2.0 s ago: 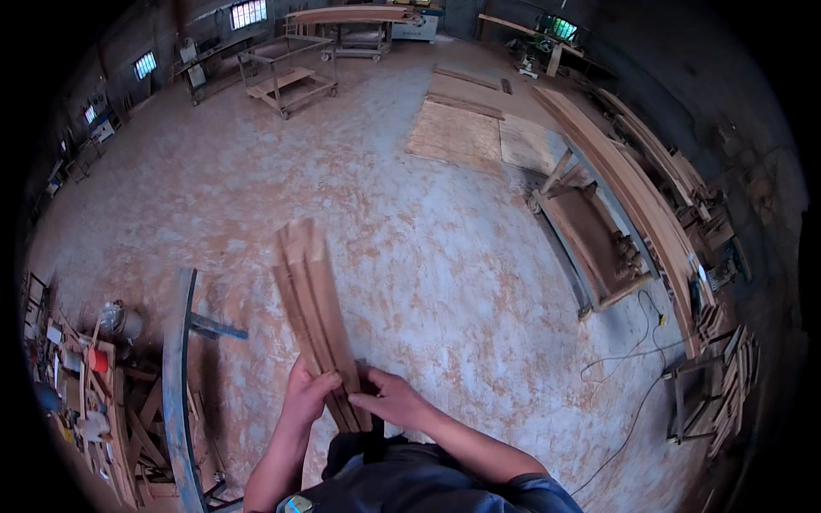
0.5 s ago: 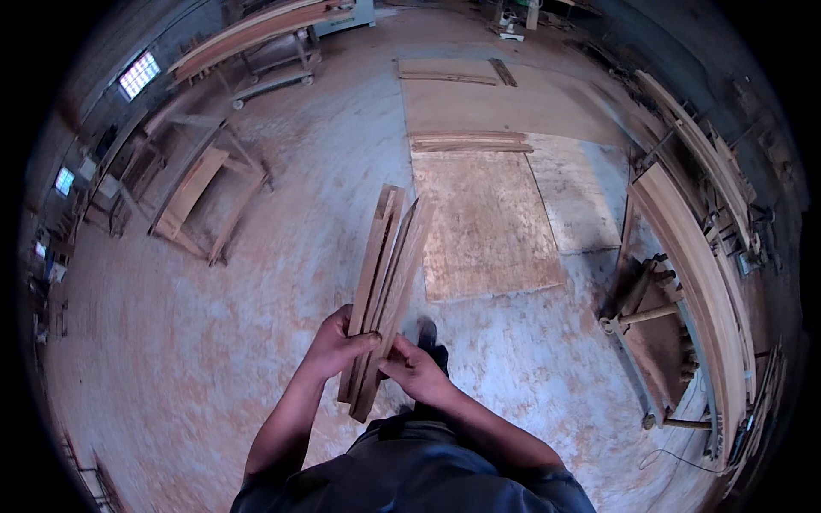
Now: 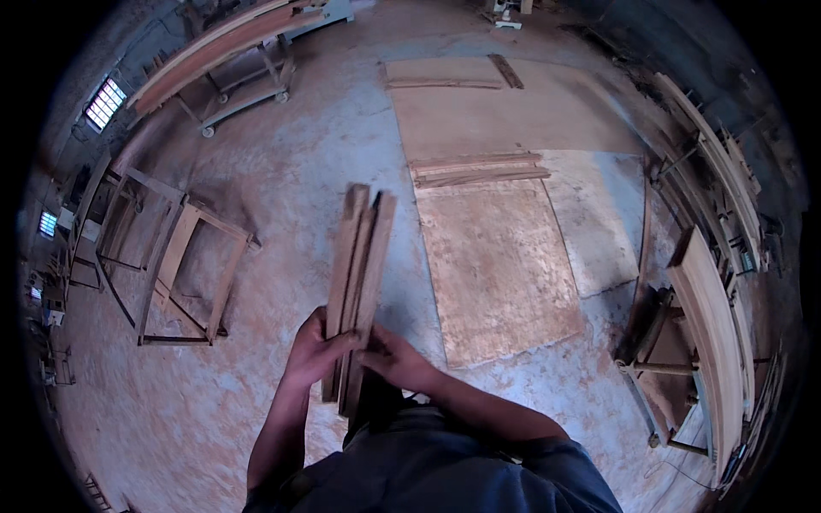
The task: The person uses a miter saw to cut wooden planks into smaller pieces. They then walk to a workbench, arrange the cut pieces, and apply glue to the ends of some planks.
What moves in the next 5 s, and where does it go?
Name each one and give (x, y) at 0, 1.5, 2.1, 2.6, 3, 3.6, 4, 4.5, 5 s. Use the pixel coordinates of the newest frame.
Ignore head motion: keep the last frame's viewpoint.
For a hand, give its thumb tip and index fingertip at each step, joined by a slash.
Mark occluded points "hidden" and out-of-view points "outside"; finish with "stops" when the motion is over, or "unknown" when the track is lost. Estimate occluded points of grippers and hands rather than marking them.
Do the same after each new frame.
short grooved wooden rail: (343, 292) (346, 43) (394, 35) (415, 54) (410, 65) (417, 94) (425, 102) (429, 107) (434, 110)
short grooved wooden rail: (367, 303) (415, 72) (427, 65) (423, 80) (377, 105) (385, 115) (387, 115) (391, 114) (394, 113)
left hand: (355, 335)/(348, 314) (346, 45)/(343, 49) (392, 30)/(391, 36) (414, 52)/(412, 53) (406, 64)/(407, 66) (414, 94)/(413, 95) (423, 102)/(422, 104) (426, 108)/(428, 109) (431, 108)/(433, 114)
right hand: (358, 354)/(348, 328) (427, 71)/(413, 70) (437, 67)/(423, 62) (429, 84)/(420, 78) (384, 107)/(376, 105) stops

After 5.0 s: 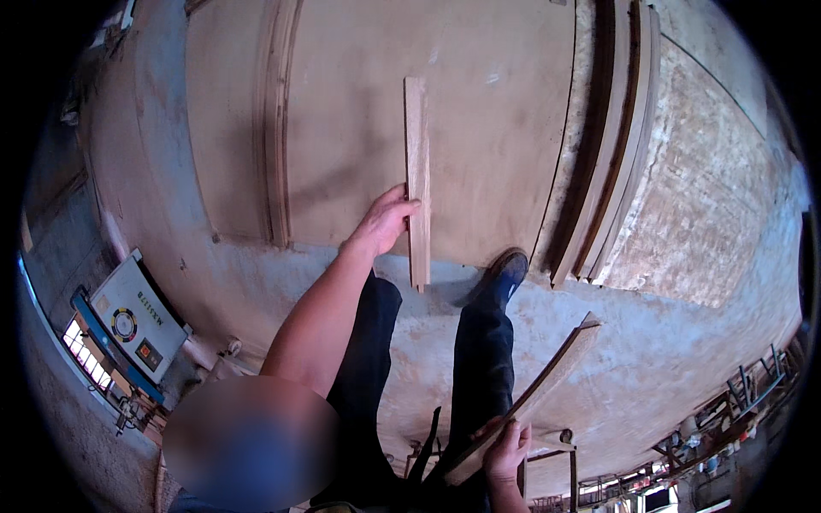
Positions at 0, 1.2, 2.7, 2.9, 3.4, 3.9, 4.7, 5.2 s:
short grooved wooden rail: (418, 186) (410, 187) (423, 187) (430, 183) (406, 216) (226, 94) hidden hidden
short grooved wooden rail: (526, 404) (540, 402) (540, 391) (556, 370) (536, 387) (597, 320) (607, 334) (648, 186)
left hand: (418, 201)/(424, 187) (423, 213)/(416, 203) (430, 212)/(425, 199) (443, 208)/(437, 194) (408, 253)/(397, 231) (199, 244)/(234, 163) unknown
right hand: (510, 422)/(502, 422) (519, 424)/(509, 422) (519, 411)/(509, 414) (523, 412)/(513, 413) (525, 388)/(510, 388) (535, 383)/(540, 378) (635, 356)/(570, 295) (679, 262)/(574, 127)

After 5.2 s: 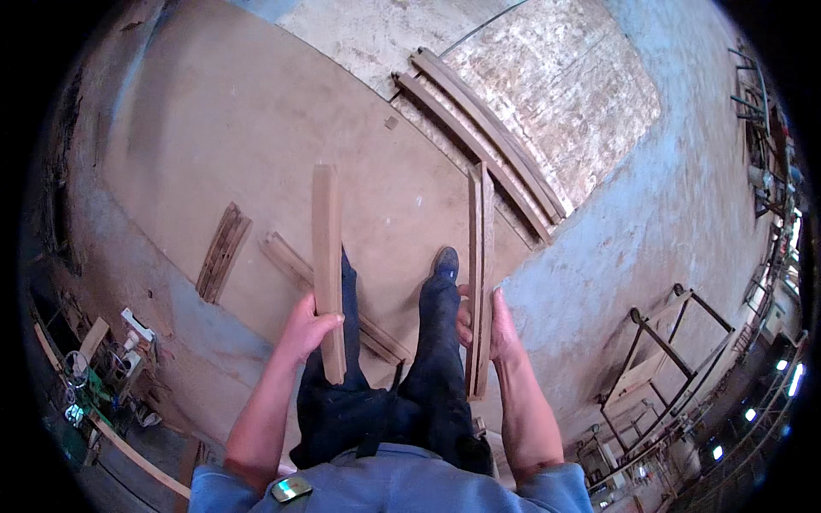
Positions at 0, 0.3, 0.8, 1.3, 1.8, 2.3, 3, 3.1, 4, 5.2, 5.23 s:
short grooved wooden rail: (328, 273) (272, 248) (277, 218) (352, 172) (409, 145) (410, 140) (383, 172) stops
short grooved wooden rail: (481, 282) (440, 285) (460, 259) (467, 218) (485, 198) (505, 223) (502, 238) (500, 244) (502, 247) (506, 237) (505, 238)
left hand: (338, 318)/(335, 297) (277, 286)/(278, 268) (293, 246)/(293, 232) (361, 207)/(361, 192) (406, 159)/(411, 149) (398, 150)/(395, 137) (377, 171)/(385, 170) (377, 171)/(383, 170) stops
right hand: (499, 286)/(462, 290) (455, 286)/(424, 290) (458, 264)/(445, 263) (456, 227)/(451, 218) (509, 198)/(477, 191) (530, 224)/(510, 210) (525, 235)/(510, 219) (524, 237)/(509, 221) (530, 250)/(512, 231) (533, 244)/(512, 221) (533, 244)/(512, 221)

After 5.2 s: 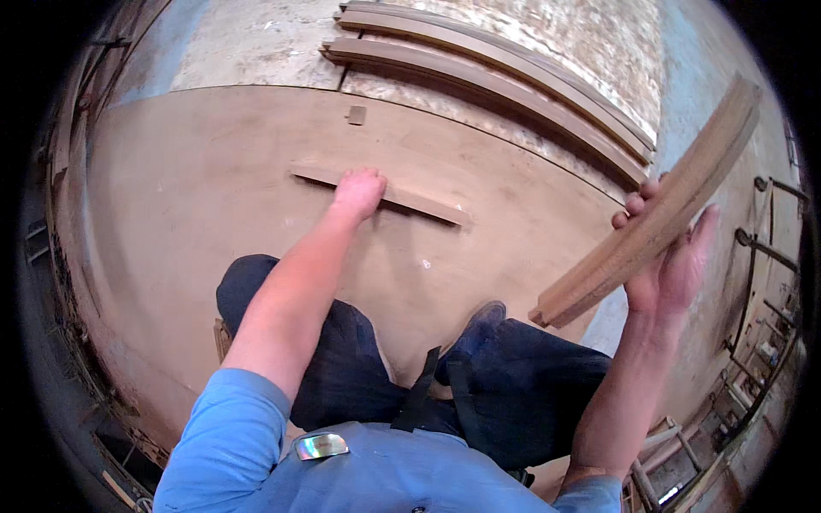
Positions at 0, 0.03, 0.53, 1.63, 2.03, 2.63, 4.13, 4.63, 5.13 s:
short grooved wooden rail: (380, 192) (381, 192) (379, 190) (356, 176) (356, 176) (356, 176) (379, 195) (395, 193) (377, 192)
short grooved wooden rail: (663, 215) (663, 217) (659, 220) (491, 170) (469, 164) (457, 169) (596, 133) (583, 151) (589, 163)
left hand: (372, 191)/(376, 190) (372, 191)/(376, 190) (372, 191)/(376, 188) (485, 160)/(483, 141) (474, 160)/(479, 152) (463, 160)/(473, 158) (390, 194)/(390, 181) (429, 167)/(424, 140) (375, 200)/(378, 190)
right hand: (713, 209)/(664, 176) (713, 209)/(666, 177) (710, 210)/(668, 179) (514, 169)/(468, 182) (483, 171)/(454, 178) (458, 174)/(445, 181) (591, 139)/(577, 130) (586, 142)/(570, 137) (594, 136)/(580, 140)

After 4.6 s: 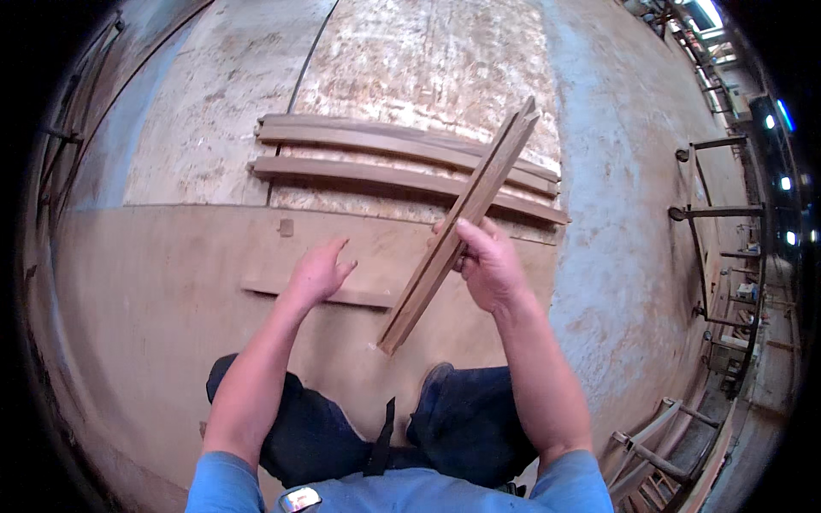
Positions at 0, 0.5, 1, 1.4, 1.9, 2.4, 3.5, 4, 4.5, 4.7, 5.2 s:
short grooved wooden rail: (328, 294) (315, 294) (321, 280) (329, 222) (332, 234) (304, 225) (306, 236) (292, 240) (312, 223) stops
short grooved wooden rail: (462, 227) (471, 233) (472, 240) (460, 241) (438, 243) (434, 240) (425, 241) (432, 241) (431, 231) (428, 227) (414, 234)
left hand: (351, 266)/(343, 242) (315, 299)/(316, 290) (314, 288)/(310, 281) (317, 226)/(336, 229) (321, 224)/(348, 232) (316, 218)/(319, 214) (297, 211)/(324, 221) (305, 209)/(309, 198) (320, 230)/(317, 214) stops
right hand: (461, 220)/(450, 217) (469, 211)/(461, 215) (479, 210)/(461, 217) (467, 212)/(452, 223) (438, 214)/(428, 225) (433, 216)/(422, 230) (424, 215)/(413, 230) (434, 207)/(418, 222) (422, 215)/(410, 229) (418, 219)/(411, 226) (408, 227)/(401, 230)

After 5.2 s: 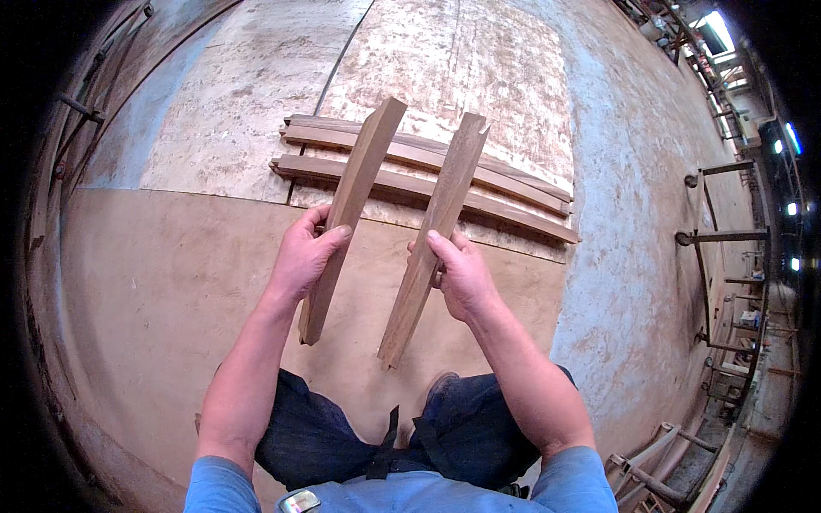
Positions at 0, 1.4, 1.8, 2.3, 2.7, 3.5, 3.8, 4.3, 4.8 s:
short grooved wooden rail: (344, 218) (339, 223) (338, 224) (334, 223) (322, 221) (321, 304) (327, 303) (332, 300) (332, 296)
short grooved wooden rail: (436, 239) (423, 248) (422, 248) (420, 249) (445, 242) (511, 236) (512, 240) (514, 242) (507, 230)
left hand: (347, 230)/(343, 211) (344, 232)/(340, 213) (343, 231)/(338, 212) (340, 230)/(334, 210) (335, 218)/(329, 201) (317, 302)/(322, 293) (328, 302)/(332, 296) (340, 301)/(343, 297) (334, 295)/(338, 288)
right hand: (431, 232)/(423, 234) (418, 237)/(413, 243) (417, 237)/(411, 243) (417, 237)/(411, 241) (446, 225)/(438, 226) (539, 203)/(520, 202) (541, 206)/(521, 203) (539, 205)/(522, 204) (531, 199)/(514, 198)

